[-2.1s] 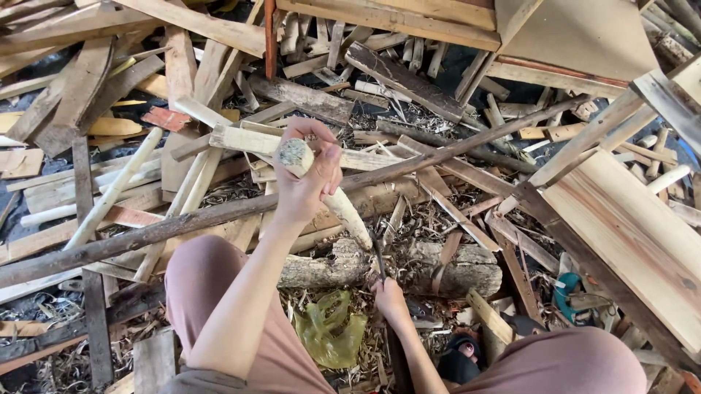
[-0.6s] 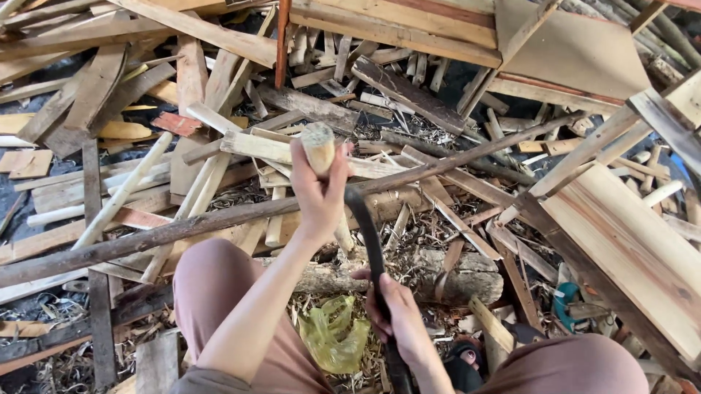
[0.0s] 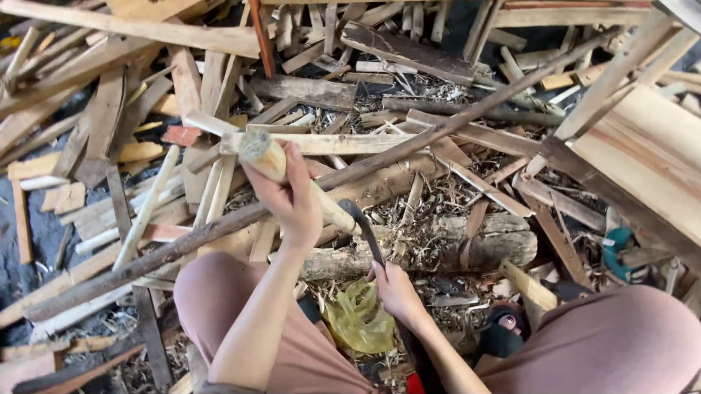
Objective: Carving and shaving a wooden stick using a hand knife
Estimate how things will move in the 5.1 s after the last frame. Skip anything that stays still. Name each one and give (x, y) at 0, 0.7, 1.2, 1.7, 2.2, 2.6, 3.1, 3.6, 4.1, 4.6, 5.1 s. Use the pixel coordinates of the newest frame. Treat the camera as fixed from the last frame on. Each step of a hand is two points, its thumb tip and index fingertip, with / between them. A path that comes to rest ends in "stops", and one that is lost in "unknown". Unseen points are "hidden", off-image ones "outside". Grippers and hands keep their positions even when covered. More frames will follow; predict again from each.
pale peeled wooden stick: (318, 197) (334, 183) (326, 190) (328, 190) (315, 193) (317, 187) (313, 189) (318, 183) (309, 179) (308, 181) (318, 177)
dark curved long-handled knife: (382, 268) (371, 266) (396, 262) (404, 258) (389, 263) (388, 256) (381, 267) (384, 260) (404, 255) (411, 266) (387, 262)
left hand: (295, 153)/(271, 134) (297, 145)/(287, 135) (266, 153)/(283, 159) (267, 172)/(280, 176) (251, 170)/(272, 176) (249, 156)/(272, 168) (247, 146)/(269, 158) (246, 144)/(270, 156) (245, 136)/(270, 151) (239, 133)/(265, 148) (246, 147)/(275, 160)
right hand: (375, 264)/(370, 285) (362, 265)/(359, 280) (388, 261)/(390, 270) (392, 267)/(391, 273) (381, 265)/(380, 278) (380, 263)/(381, 269) (376, 266)/(378, 277) (377, 261)/(382, 275) (392, 261)/(393, 272) (410, 262)/(410, 272) (378, 263)/(381, 265)

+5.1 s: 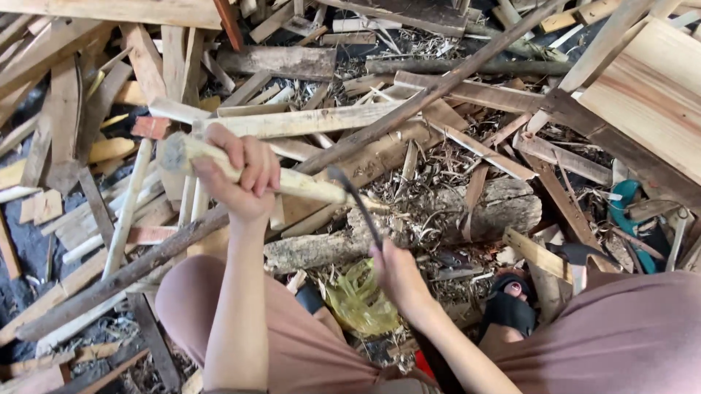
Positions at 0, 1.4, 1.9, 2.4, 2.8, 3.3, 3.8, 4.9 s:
pale peeled wooden stick: (285, 181) (267, 181) (265, 177) (267, 176) (271, 174) (268, 175) (278, 183) (274, 181)
dark curved long-handled knife: (380, 246) (391, 235) (401, 242) (354, 246) (369, 245) (400, 236) (360, 253) (400, 238)
left hand: (194, 162)/(234, 168) (183, 139)/(208, 162) (175, 123)/(204, 152) (191, 135)/(207, 162) (192, 134)/(215, 164) (195, 135)/(215, 162) (210, 149)/(223, 167) (203, 157)/(218, 171)
right hand: (371, 250)/(375, 250) (377, 248)/(379, 250) (400, 251)/(403, 241) (357, 257)/(362, 238) (362, 252)/(366, 263) (388, 246)/(388, 248) (356, 255)/(355, 258) (395, 246)/(395, 250)

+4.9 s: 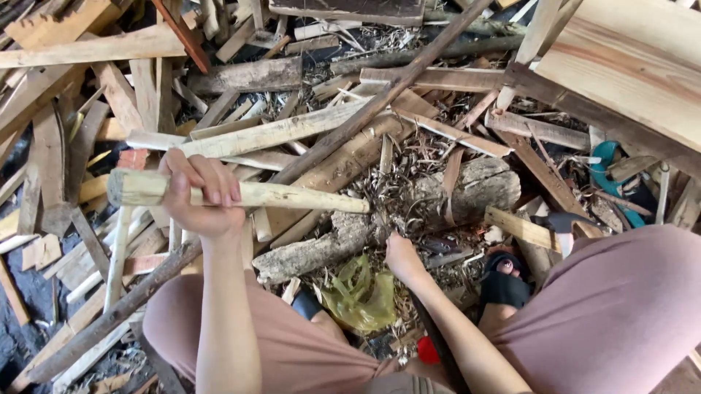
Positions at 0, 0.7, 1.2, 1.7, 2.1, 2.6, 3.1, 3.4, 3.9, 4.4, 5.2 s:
pale peeled wooden stick: (250, 194) (261, 201) (265, 206) (255, 219) (245, 220) (247, 215) (241, 212) (233, 209) (256, 206) (262, 220) (260, 210)
dark curved long-handled knife: (392, 235) (362, 252) (357, 256) (371, 261) (370, 252) (384, 248) (392, 235) (383, 238) (393, 234) (398, 235) (382, 245)
left hand: (174, 178)/(192, 190) (202, 185)/(214, 206) (209, 179)/(214, 191) (218, 198)/(220, 197) (202, 200)/(208, 197) (186, 189)/(208, 196) (184, 185)/(198, 192) (170, 173)/(179, 179) (213, 165)/(204, 164) (242, 181)/(227, 169) (247, 174)/(246, 185)
right hand: (388, 244)/(388, 247) (355, 254)/(359, 262) (351, 261)/(351, 266) (360, 264)/(364, 281) (365, 257)/(366, 271) (370, 251)/(379, 263) (382, 243)/(389, 241) (375, 245)/(381, 240) (393, 241)/(394, 251) (397, 242)/(396, 252) (376, 251)/(376, 265)

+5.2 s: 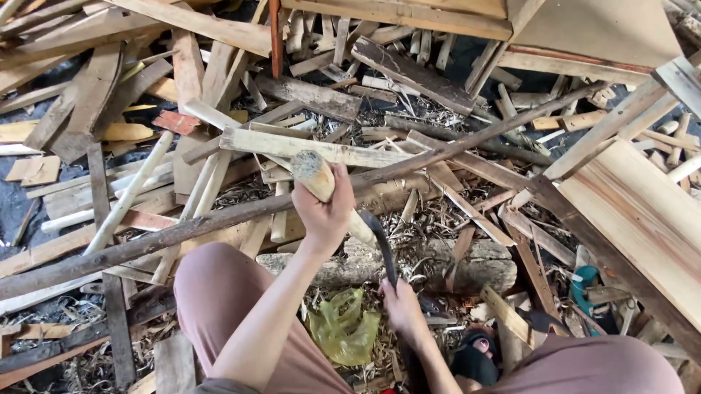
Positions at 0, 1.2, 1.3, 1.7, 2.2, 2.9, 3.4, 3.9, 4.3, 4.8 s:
pale peeled wooden stick: (342, 208) (321, 190) (324, 197) (324, 201) (335, 202) (329, 189) (324, 187) (322, 186) (312, 176) (307, 180)
dark curved long-handled knife: (392, 282) (381, 282) (387, 277) (386, 282) (398, 278) (381, 285) (389, 277) (387, 276) (374, 272) (376, 272)
left hand: (344, 173)/(341, 182) (310, 150)/(297, 149) (313, 155)/(294, 147) (317, 152)/(303, 147) (310, 152)/(304, 148) (303, 151)/(305, 144) (293, 143)/(295, 145) (282, 140)/(292, 146) (264, 130)/(285, 156) (269, 126)/(262, 130)
right hand: (385, 286)/(379, 300) (372, 278)/(367, 287) (378, 279)/(374, 287) (381, 282)/(378, 287) (390, 290)/(390, 287) (378, 285)/(369, 280) (383, 284)/(381, 285) (387, 281)/(388, 276) (369, 281)/(370, 286) (372, 273)/(376, 274)

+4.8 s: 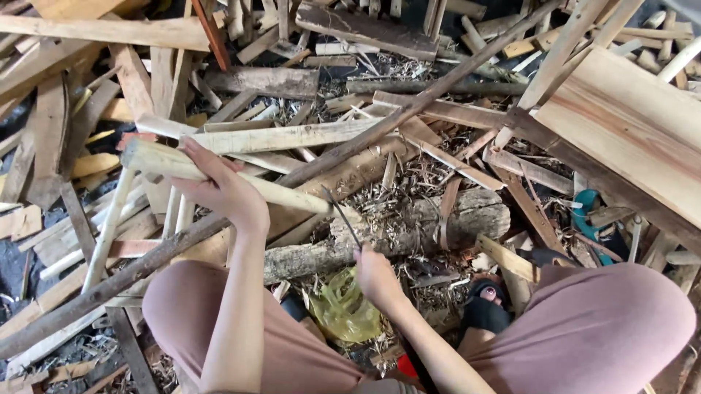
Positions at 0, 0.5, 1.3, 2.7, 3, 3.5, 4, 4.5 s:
pale peeled wooden stick: (248, 185) (248, 187) (251, 178) (265, 188) (257, 191) (270, 220) (326, 228) (333, 211)
dark curved long-handled knife: (361, 250) (372, 251) (359, 251) (370, 251) (378, 255) (360, 339) stops
left hand: (186, 141)/(184, 145) (181, 139)/(170, 141) (193, 141)/(216, 154) (220, 148)/(226, 168) (208, 138)/(224, 167) (96, 164)/(121, 188) (231, 140)/(275, 129) (269, 151)/(289, 130)
right hand: (356, 252)/(363, 251) (366, 256)/(367, 254) (354, 258)/(359, 253) (360, 253)/(364, 246) (382, 255)/(381, 264) (399, 235)/(368, 245) (398, 312)/(377, 277) (378, 303)/(369, 279)

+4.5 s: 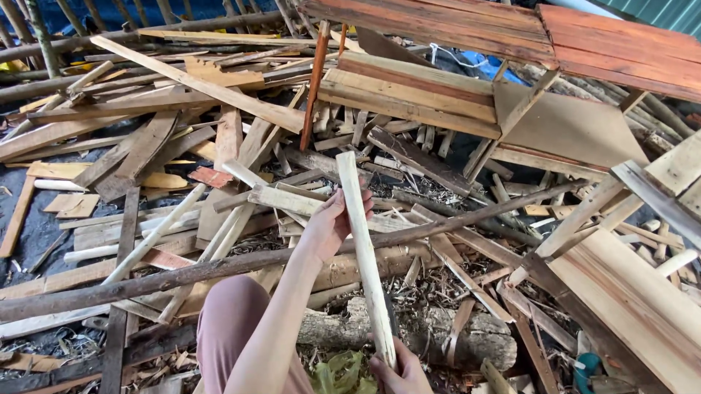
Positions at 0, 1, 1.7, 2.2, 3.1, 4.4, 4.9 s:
pale peeled wooden stick: (366, 257) (378, 269) (364, 248) (377, 250) (365, 243) (371, 274) (325, 207)
left hand: (341, 189)/(361, 180) (366, 222)/(412, 212) (357, 192)/(368, 174) (361, 193)/(381, 191) (352, 183)/(367, 187) (352, 221)/(350, 221) (309, 174)/(305, 173)
right hand: (372, 362)/(368, 336) (358, 359)/(363, 362) (355, 361)/(363, 365) (364, 381)/(371, 384) (395, 320)/(375, 358) (420, 350)/(395, 338) (414, 308)/(403, 316)

